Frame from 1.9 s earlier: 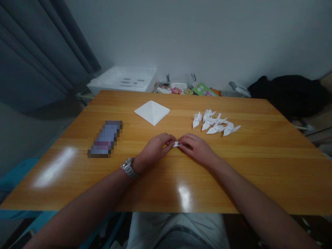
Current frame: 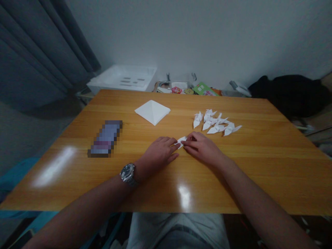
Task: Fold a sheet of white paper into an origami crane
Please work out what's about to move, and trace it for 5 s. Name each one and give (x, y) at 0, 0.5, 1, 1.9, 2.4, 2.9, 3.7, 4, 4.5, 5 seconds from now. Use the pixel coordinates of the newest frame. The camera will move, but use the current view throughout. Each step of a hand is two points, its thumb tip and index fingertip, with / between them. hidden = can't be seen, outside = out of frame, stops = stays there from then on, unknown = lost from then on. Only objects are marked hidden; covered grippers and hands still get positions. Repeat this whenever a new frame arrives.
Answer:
left hand: (178, 155)/(181, 146) (178, 157)/(180, 144) (179, 158)/(180, 144) (181, 159)/(181, 145) (181, 157)/(181, 144) (180, 152)/(181, 143) (177, 145)/(175, 138) (177, 145)/(175, 138) (177, 145)/(177, 138) (176, 144)/(175, 142)
right hand: (186, 147)/(181, 145) (186, 148)/(179, 140) (184, 150)/(178, 138) (185, 143)/(182, 133) (186, 140)/(181, 135) (183, 143)/(180, 138) (180, 145)/(179, 137) (180, 145)/(178, 138) (181, 145)/(181, 142) (181, 145)/(181, 143)

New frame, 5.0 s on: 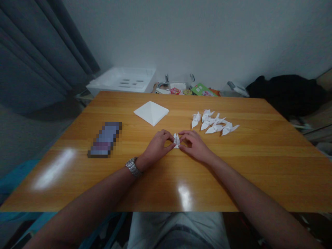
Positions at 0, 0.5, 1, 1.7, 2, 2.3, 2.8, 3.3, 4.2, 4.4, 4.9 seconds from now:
left hand: (174, 145)/(174, 142) (176, 144)/(173, 144) (176, 144)/(174, 144) (176, 148)/(174, 147) (176, 148)/(174, 147) (174, 150)/(173, 149) (172, 151)/(174, 148) (175, 155)/(176, 149) stops
right hand: (180, 145)/(180, 143) (179, 144)/(179, 145) (180, 144)/(180, 146) (181, 148)/(179, 149) (180, 148)/(177, 146) (182, 150)/(177, 148) (184, 150)/(177, 149) (184, 152)/(178, 151) (184, 150)/(178, 148) (184, 150)/(177, 147) (184, 146)/(177, 139)

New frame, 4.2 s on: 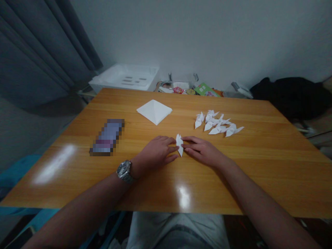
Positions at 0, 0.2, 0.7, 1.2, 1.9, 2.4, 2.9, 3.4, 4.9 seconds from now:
left hand: (177, 156)/(179, 149) (178, 155)/(180, 148) (178, 157)/(178, 149) (178, 152)/(177, 147) (174, 149)/(175, 147) (177, 146)/(176, 146) (174, 144)/(174, 144) (173, 143)/(172, 141) (177, 147)/(173, 140)
right hand: (187, 150)/(180, 148) (186, 150)/(180, 147) (186, 146)/(180, 139) (186, 148)/(179, 145) (184, 147)/(181, 145) (184, 145)/(182, 145) (185, 142)/(182, 137) (184, 144)/(181, 143) (179, 147)/(178, 141)

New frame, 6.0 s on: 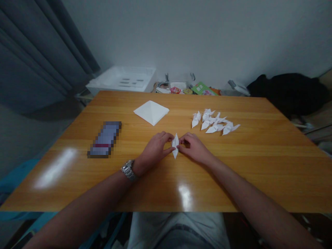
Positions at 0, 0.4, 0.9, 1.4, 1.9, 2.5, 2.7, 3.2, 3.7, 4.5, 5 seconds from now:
left hand: (174, 148)/(173, 141) (174, 146)/(173, 144) (174, 145)/(172, 146) (175, 147)/(173, 145) (174, 146)/(173, 147) (176, 150)/(174, 148) (176, 150)/(174, 148) (176, 148)/(173, 146) (172, 151)/(175, 148) stops
right hand: (178, 146)/(179, 144) (178, 146)/(179, 145) (177, 146)/(179, 145) (178, 144)/(179, 145) (179, 146)/(178, 147) (179, 147)/(178, 148) (180, 149)/(177, 149) (179, 149)/(176, 148) (180, 149)/(176, 149) (184, 152)/(176, 148) (184, 158)/(177, 152)

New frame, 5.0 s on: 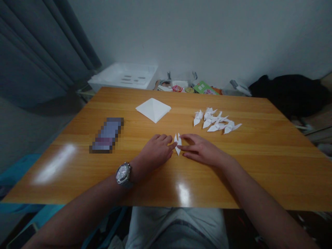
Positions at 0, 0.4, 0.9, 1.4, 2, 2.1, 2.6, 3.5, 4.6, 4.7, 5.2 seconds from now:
partly folded white paper crane: (178, 145) (178, 138) (178, 138) (178, 138) (178, 137) (178, 137) (178, 137) (177, 136) (179, 138) stops
left hand: (172, 150)/(176, 145) (174, 150)/(177, 138) (174, 149)/(177, 138) (175, 149)/(177, 138) (176, 150)/(177, 138) (176, 150)/(177, 138) (178, 152)/(179, 140) stops
right hand: (185, 156)/(178, 149) (185, 149)/(178, 139) (183, 147)/(178, 138) (181, 146)/(177, 135) (182, 144)/(177, 135) (182, 144)/(178, 135) (182, 146)/(178, 135) (184, 149)/(179, 140) (185, 145)/(180, 142) (186, 142)/(181, 140) (184, 140)/(183, 136)

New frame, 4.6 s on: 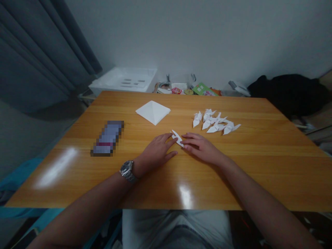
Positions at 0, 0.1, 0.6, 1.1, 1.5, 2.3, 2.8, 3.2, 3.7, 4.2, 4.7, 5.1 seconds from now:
left hand: (176, 153)/(178, 139) (176, 153)/(179, 140) (177, 151)/(180, 141) (176, 145)/(176, 137) (178, 144)/(178, 138) (177, 143)/(179, 136) (177, 141)/(176, 133) (179, 143)/(177, 135) (177, 139)/(175, 132) (174, 135)/(175, 137) (175, 135)/(176, 135) (179, 140)/(176, 140)
right hand: (185, 147)/(180, 143) (185, 144)/(181, 142) (184, 142)/(183, 137) (182, 144)/(181, 137) (180, 145)/(180, 138) (180, 144)/(181, 139) (181, 141)/(182, 140) (181, 142)/(182, 142) (182, 142)/(183, 144) (181, 143)/(181, 141) (180, 147)/(181, 146) (179, 143)/(182, 144)

